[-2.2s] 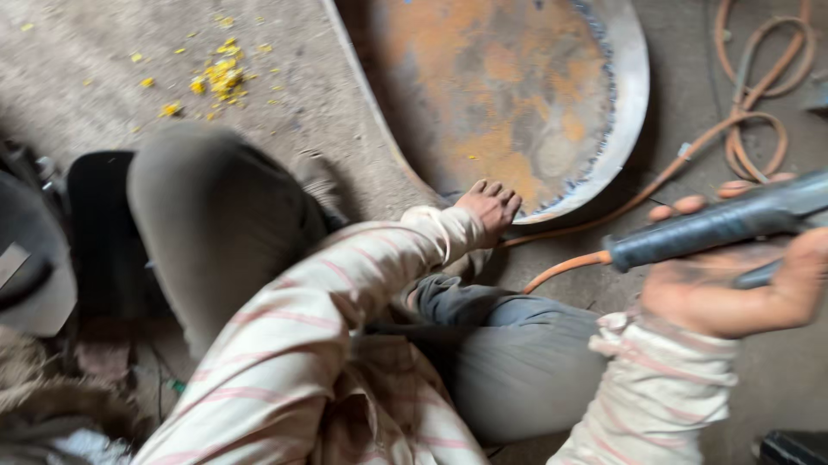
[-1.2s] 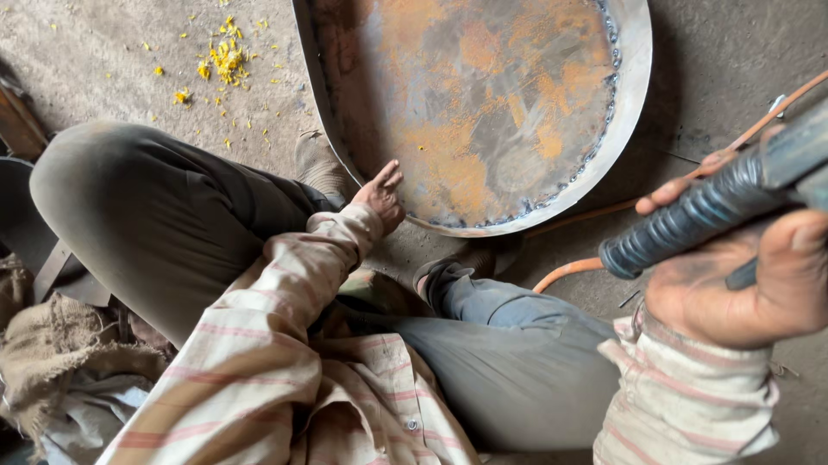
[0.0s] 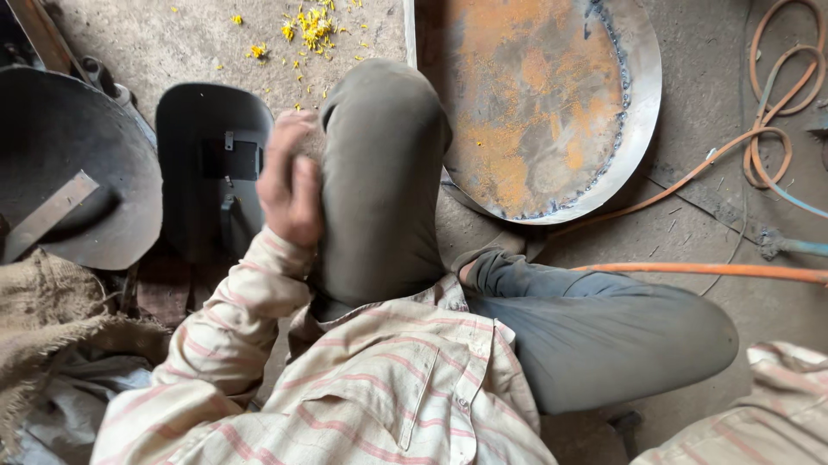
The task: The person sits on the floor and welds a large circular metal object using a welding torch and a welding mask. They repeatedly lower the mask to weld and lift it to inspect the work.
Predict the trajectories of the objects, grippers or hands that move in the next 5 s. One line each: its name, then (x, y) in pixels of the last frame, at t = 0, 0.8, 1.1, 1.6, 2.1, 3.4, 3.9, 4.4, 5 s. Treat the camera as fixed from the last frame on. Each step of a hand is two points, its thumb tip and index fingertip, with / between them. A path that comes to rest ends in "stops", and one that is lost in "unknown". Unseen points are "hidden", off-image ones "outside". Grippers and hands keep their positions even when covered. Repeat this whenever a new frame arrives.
welding electrode holder with orange cable: (714, 170) (641, 123) (604, 70) (550, 64) (533, 60) hidden (550, 60) (577, 55) (546, 60)
black handheld welding mask: (213, 171) (197, 136) outside outside outside outside outside outside outside
left hand: (308, 157)/(307, 123) (281, 166)/(256, 173) outside outside outside outside unknown
right hand: outside (636, 130)/(633, 121) (579, 86)/(594, 65) (527, 82)/(557, 49) (513, 76)/(544, 47) (508, 83)/(528, 60) (538, 79)/(555, 41) (560, 54)/(574, 30) (529, 70)/(539, 51)

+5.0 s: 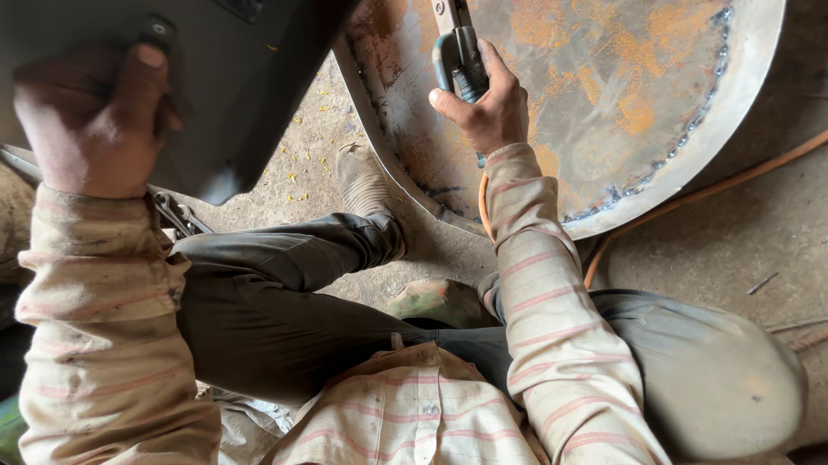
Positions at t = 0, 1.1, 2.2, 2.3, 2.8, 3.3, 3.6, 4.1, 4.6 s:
welding electrode holder with orange cable: (461, 62) (475, 57) hidden hidden (478, 49) (465, 55) (468, 54) (473, 51) (478, 49)
black handheld welding mask: (175, 78) (164, 73) (330, 107) (328, 104) (172, 56) (219, 72) (332, 102) (339, 108) (194, 53)
left hand: (154, 50)/(171, 96) (158, 48)/(174, 97) (260, 137)/(250, 132) (256, 136)/(245, 129) (149, 41)/(170, 84) (198, 63)/(205, 114) (270, 128)/(260, 132) (269, 137)/(256, 136) (170, 50)/(183, 101)
right hand: (433, 93)/(453, 49) (449, 87)/(464, 46) (436, 37)/(457, 5) (437, 37)/(458, 6) (453, 75)/(464, 43) (437, 81)/(452, 51) (437, 58)/(461, 21) (442, 33)/(463, 0) (454, 73)/(466, 43)

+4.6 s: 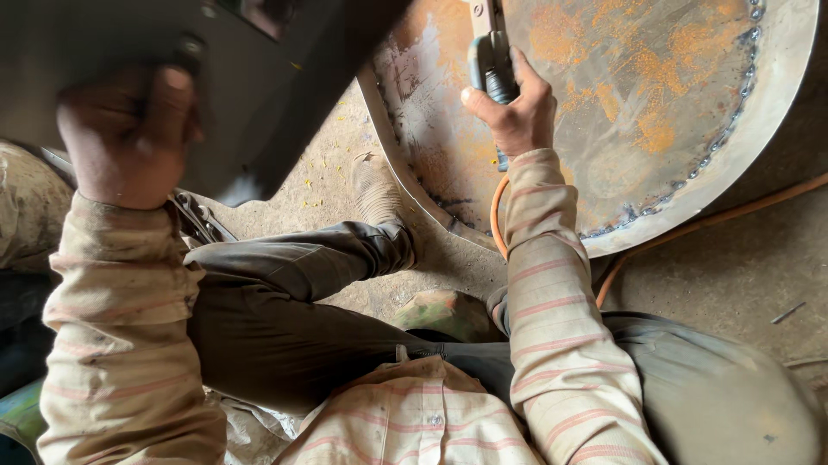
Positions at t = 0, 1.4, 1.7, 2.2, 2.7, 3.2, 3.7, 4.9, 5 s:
welding electrode holder with orange cable: (492, 65) hidden (547, 63) (591, 86) (520, 75) (509, 78) hidden (492, 71) (493, 70)
black handheld welding mask: (207, 71) (330, 108) (115, 89) (123, 144) (187, 113) (219, 112) (400, 145) (286, 104) (349, 115)
left hand: (184, 69)/(196, 118) (271, 131)/(249, 146) (75, 71)/(114, 100) (83, 159)/(136, 186) (197, 139)/(230, 167) (230, 154)/(252, 177) (327, 200)/(331, 182) (267, 163)/(280, 181) (296, 175)/(300, 187)
right hand: (467, 89)/(480, 59) (471, 74)/(476, 63) (512, 79)/(549, 24) (568, 133)/(596, 95) (495, 93)/(525, 62) (484, 96)/(513, 65) (493, 105)/(526, 79) (464, 95)/(507, 54) (470, 101)/(508, 73)

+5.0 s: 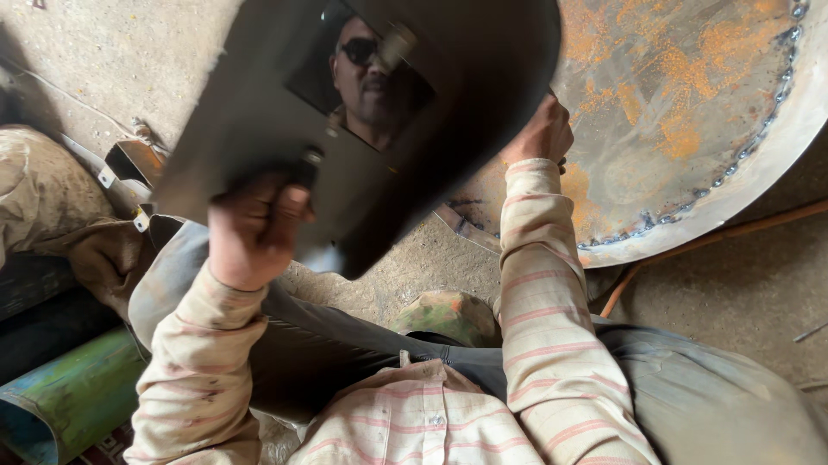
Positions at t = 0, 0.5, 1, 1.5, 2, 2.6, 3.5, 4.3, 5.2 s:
welding electrode holder with orange cable: (508, 74) (517, 71) (526, 68) (502, 72) hidden hidden (515, 90) (536, 100) (516, 86)
black handheld welding mask: (356, 123) (418, 139) (183, 108) (179, 115) (390, 120) (396, 126) (226, 140) (230, 159) (302, 140)
left hand: (300, 183)/(305, 194) (327, 201)/(334, 191) (215, 153)/(246, 165) (207, 157)/(232, 166) (316, 199)/(322, 190) (318, 199)/(319, 195) (238, 154)/(259, 179) (223, 157)/(247, 179) (287, 172)/(299, 178)
right hand: (483, 105)/(524, 76) (494, 107)/(535, 75) (494, 96)/(546, 52) (473, 104)/(521, 57) (488, 107)/(530, 71) (492, 106)/(538, 68) (487, 117)/(530, 73) (506, 119)/(551, 80) (488, 109)/(532, 73)

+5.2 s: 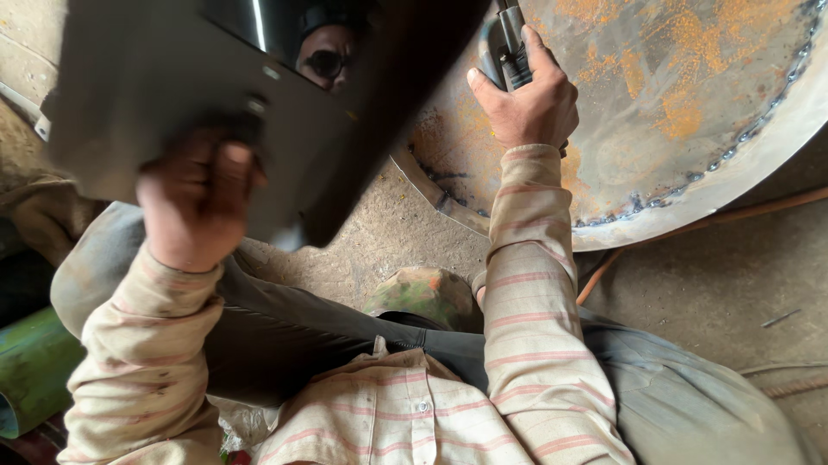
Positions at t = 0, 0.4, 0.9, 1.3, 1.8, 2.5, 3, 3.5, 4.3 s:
welding electrode holder with orange cable: (507, 49) (515, 53) (525, 57) (504, 27) hidden hidden (524, 28) (506, 31) hidden
black handheld welding mask: (252, 103) (374, 110) (272, 63) (89, 69) (310, 83) (346, 77) (100, 66) (133, 67) (376, 90)
left hand: (235, 143)/(251, 149) (268, 182)/(277, 166) (214, 123)/(224, 132) (79, 88)/(136, 117) (242, 141)/(252, 145) (262, 145)/(262, 151) (112, 76)/(166, 113) (151, 86)/(193, 119) (285, 155)/(279, 165)
right hand: (475, 74)/(526, 34) (484, 67)/(535, 36) (479, 50)/(531, 16) (468, 58)/(526, 3) (480, 80)/(523, 44) (479, 66)/(531, 21) (489, 63)/(548, 12) (470, 62)/(521, 7) (479, 21)/outside

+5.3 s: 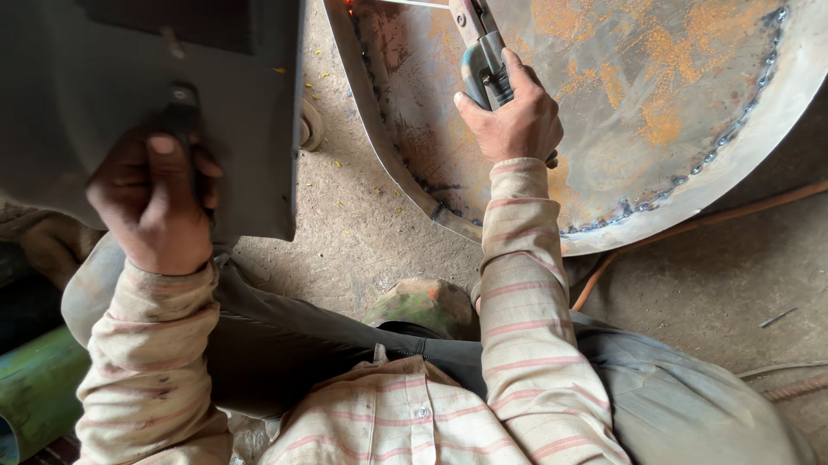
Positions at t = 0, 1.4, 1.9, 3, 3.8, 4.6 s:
black handheld welding mask: (155, 110) (142, 98) (181, 106) (373, 108) (154, 108) (383, 130)
left hand: (163, 134)/(201, 154) (160, 131)/(195, 148) (196, 139)/(222, 147) (289, 174)/(285, 177) (156, 133)/(193, 152) (307, 192)/(314, 180)
right hand: (458, 98)/(502, 49) (460, 89)/(511, 38) (451, 98)/(496, 48) (477, 106)/(515, 74) (460, 101)/(501, 55) (481, 101)/(515, 71)

